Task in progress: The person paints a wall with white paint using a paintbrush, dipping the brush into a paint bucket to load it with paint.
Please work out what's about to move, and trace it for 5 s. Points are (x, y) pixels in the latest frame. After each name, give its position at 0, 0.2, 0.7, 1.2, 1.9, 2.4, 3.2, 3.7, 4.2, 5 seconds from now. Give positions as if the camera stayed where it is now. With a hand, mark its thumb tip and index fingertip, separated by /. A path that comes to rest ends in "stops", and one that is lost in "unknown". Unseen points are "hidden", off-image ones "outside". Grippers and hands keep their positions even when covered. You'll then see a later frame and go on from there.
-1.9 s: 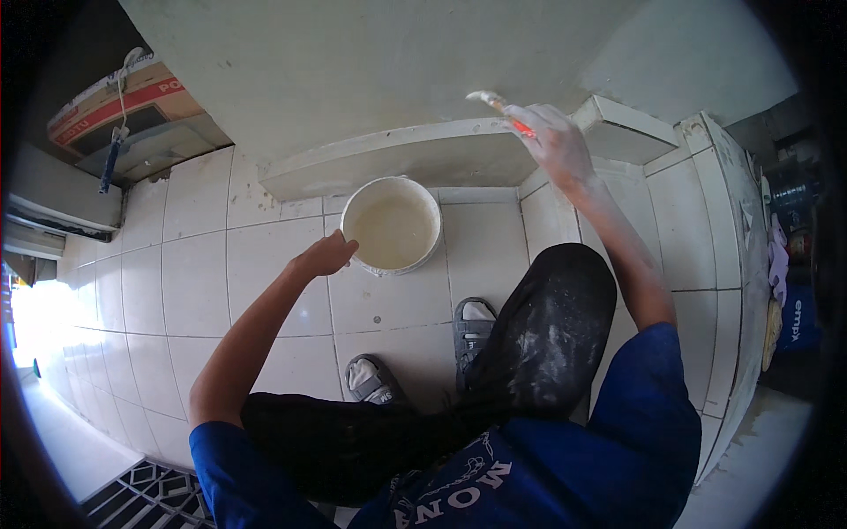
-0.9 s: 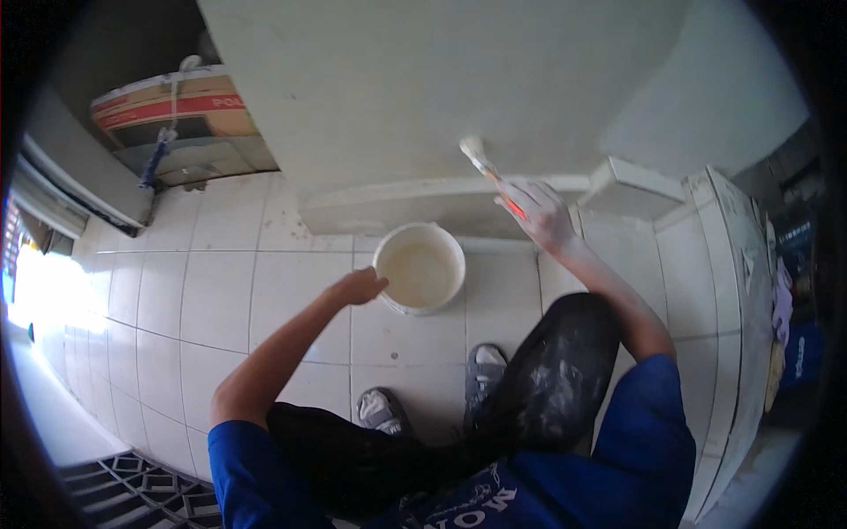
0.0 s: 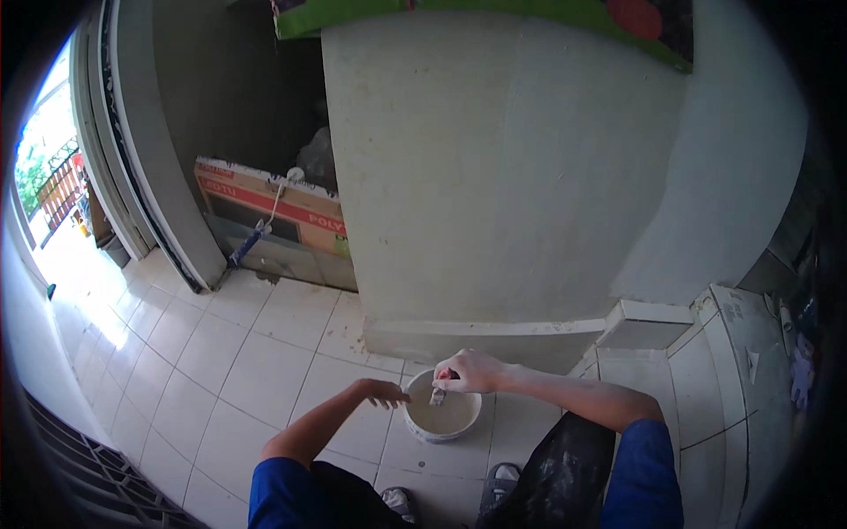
paintbrush with orange-tipped wooden handle: (442, 387) (436, 378) (450, 398) (466, 406) stops
left hand: (411, 400)/(403, 401) (405, 403)/(402, 399) (375, 390)/(374, 383) (380, 384)/(377, 378) (436, 374)/(442, 341) (384, 340)/(384, 326) (389, 338)/(393, 341) (398, 333)/(396, 326) (406, 341)/(403, 323) (398, 334)/(402, 322)
right hand: (440, 378)/(441, 376) (441, 383)/(440, 376) (453, 402)/(453, 395) (457, 386)/(463, 379) (441, 376)/(426, 367) (429, 343)/(425, 337) (448, 264)/(422, 293) (453, 267)/(416, 293) (435, 320)/(442, 318) (411, 346)/(403, 341)

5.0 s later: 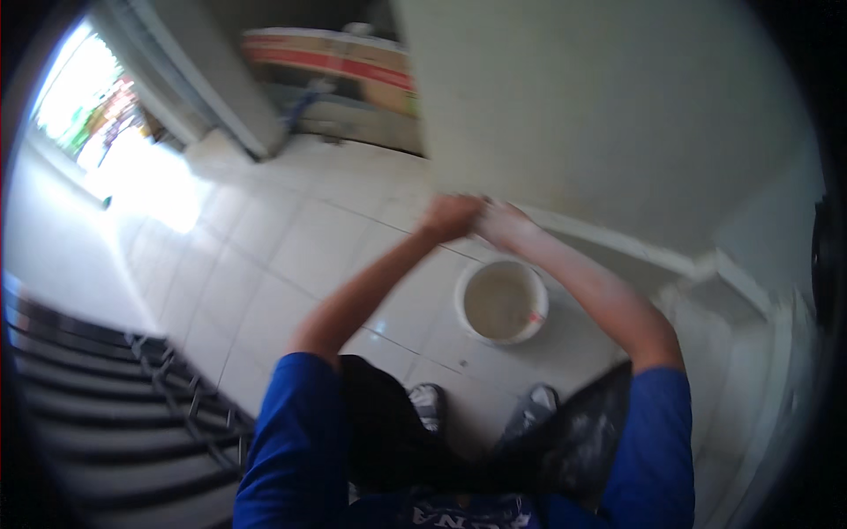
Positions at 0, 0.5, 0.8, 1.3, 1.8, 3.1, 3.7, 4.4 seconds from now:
left hand: (467, 216)/(474, 203) (451, 102)/(539, 152) (478, 146)/(546, 214) (438, 232)/(500, 275) (444, 201)/(515, 258) (455, 192)/(508, 218) (396, 175)/(439, 164) (364, 371)/(463, 284)
right hand: (480, 232)/(472, 225) (509, 179)/(478, 207) (505, 211)/(494, 191) (482, 407)/(442, 288) (505, 372)/(491, 299) (469, 323)/(451, 205) (480, 273)/(482, 138) (457, 373)/(464, 311)

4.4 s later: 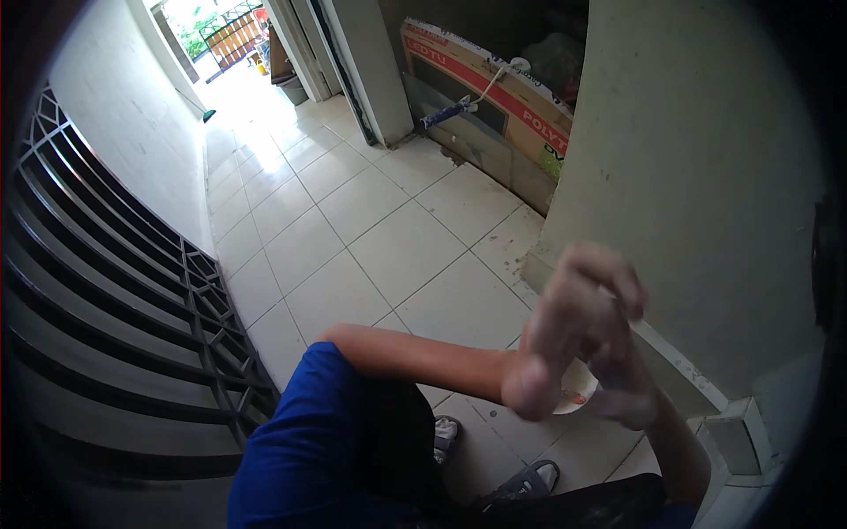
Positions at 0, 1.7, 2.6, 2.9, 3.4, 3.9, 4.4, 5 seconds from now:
left hand: (514, 401)/(618, 361) (638, 342)/(678, 339) (662, 317)/(679, 332) (680, 305)/(687, 329) (656, 291)/(660, 303) (653, 373)/(665, 316) (610, 239)/(593, 253) (681, 278)/(700, 232)
right hand: (550, 427)/(578, 378) (642, 360)/(619, 275) (701, 347)/(643, 274) (698, 328)/(655, 286) (671, 296)/(651, 241) (612, 346)/(608, 329) (680, 315)/(680, 271) (740, 270)/(685, 228)

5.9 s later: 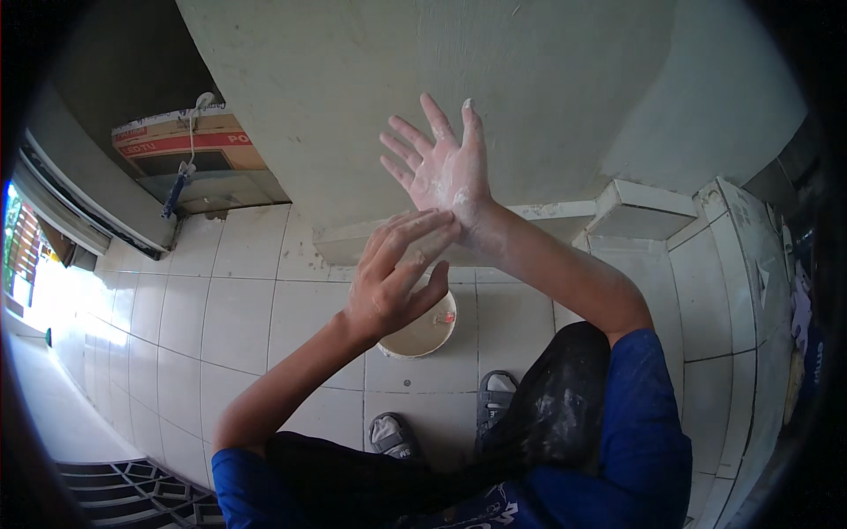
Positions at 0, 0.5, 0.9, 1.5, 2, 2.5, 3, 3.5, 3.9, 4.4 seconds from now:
paintbrush with orange-tipped wooden handle: (443, 319) (443, 319) (443, 319) hidden hidden hidden hidden hidden (412, 297) (421, 277)
left hand: (434, 261)/(452, 224) (429, 238)/(430, 214) (411, 232)/(409, 226) (382, 306)/(371, 300) (379, 300)/(372, 297) (385, 296)/(377, 287) (387, 296)/(382, 285) (393, 293)/(389, 279) (393, 291)/(388, 279) (381, 291)/(377, 277)
right hand: (476, 101)/(425, 101) (480, 96)/(429, 98) (434, 115)/(391, 121) (445, 328)/(438, 320) (445, 317)/(436, 311) (441, 317)/(439, 315) (431, 312)/(430, 311) (433, 314)/(433, 313) (425, 311)/(428, 309) (419, 310)/(425, 305)

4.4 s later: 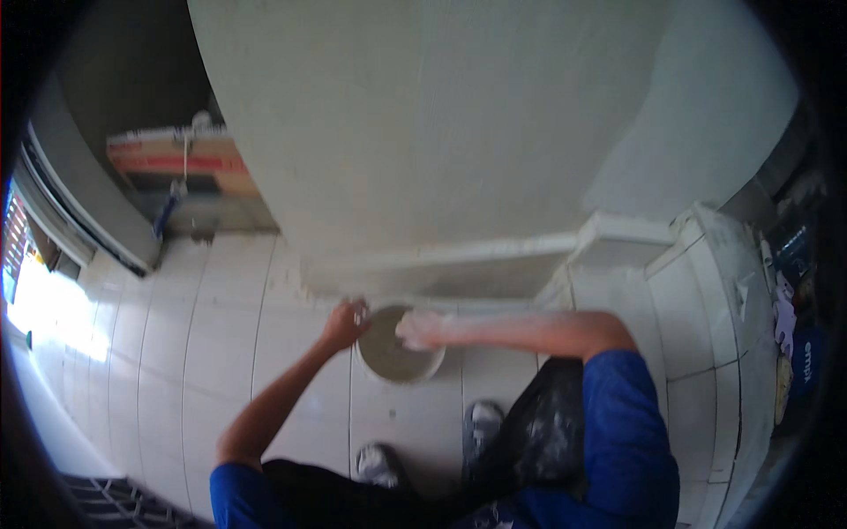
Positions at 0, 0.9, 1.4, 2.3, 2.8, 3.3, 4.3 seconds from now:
paintbrush with orange-tipped wooden handle: (402, 316) (424, 267) (430, 271) outside outside outside outside
white plastic paint bucket: (400, 344) (390, 335) (390, 332) (393, 316) stops
left hand: (367, 322)/(362, 308) (350, 313)/(350, 306) (352, 321)/(349, 308) (329, 341)/(324, 339) (332, 343)/(327, 347) stops
right hand: (405, 341)/(410, 337) (471, 256)/(463, 261) (485, 256)/(472, 258) outside (528, 7)/outside (528, 11)/outside outside

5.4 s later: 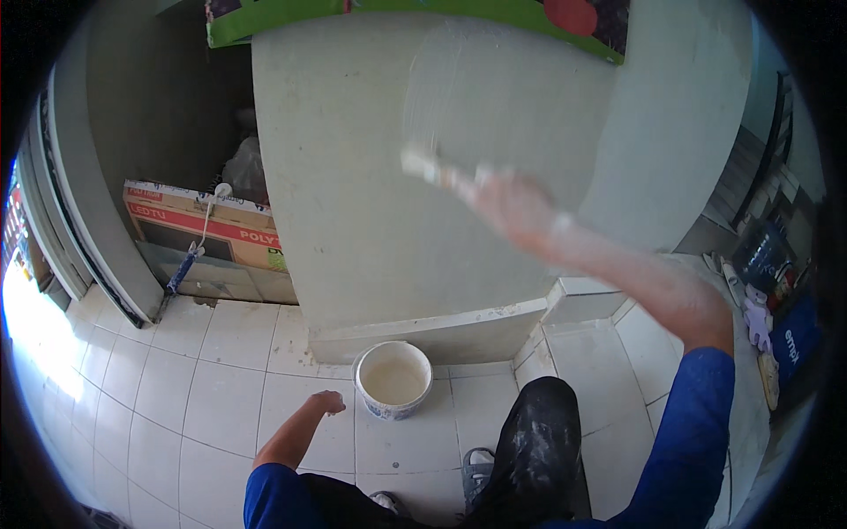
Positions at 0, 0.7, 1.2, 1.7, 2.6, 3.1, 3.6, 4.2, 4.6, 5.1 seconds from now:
paintbrush with orange-tipped wooden handle: (446, 176) (447, 199) (442, 130) (453, 62) (425, 267) (449, 161) (414, 371) (404, 384) (413, 351) (430, 368)
right hand: (491, 179)/(467, 157) (485, 198)/(471, 185) (499, 139)/(471, 109) (500, 111)/(477, 86) (462, 270)/(442, 252) (488, 203)/(465, 174) (422, 367)/(417, 363) (412, 379)/(416, 379) (438, 339)/(429, 346) (455, 364)/(446, 368)

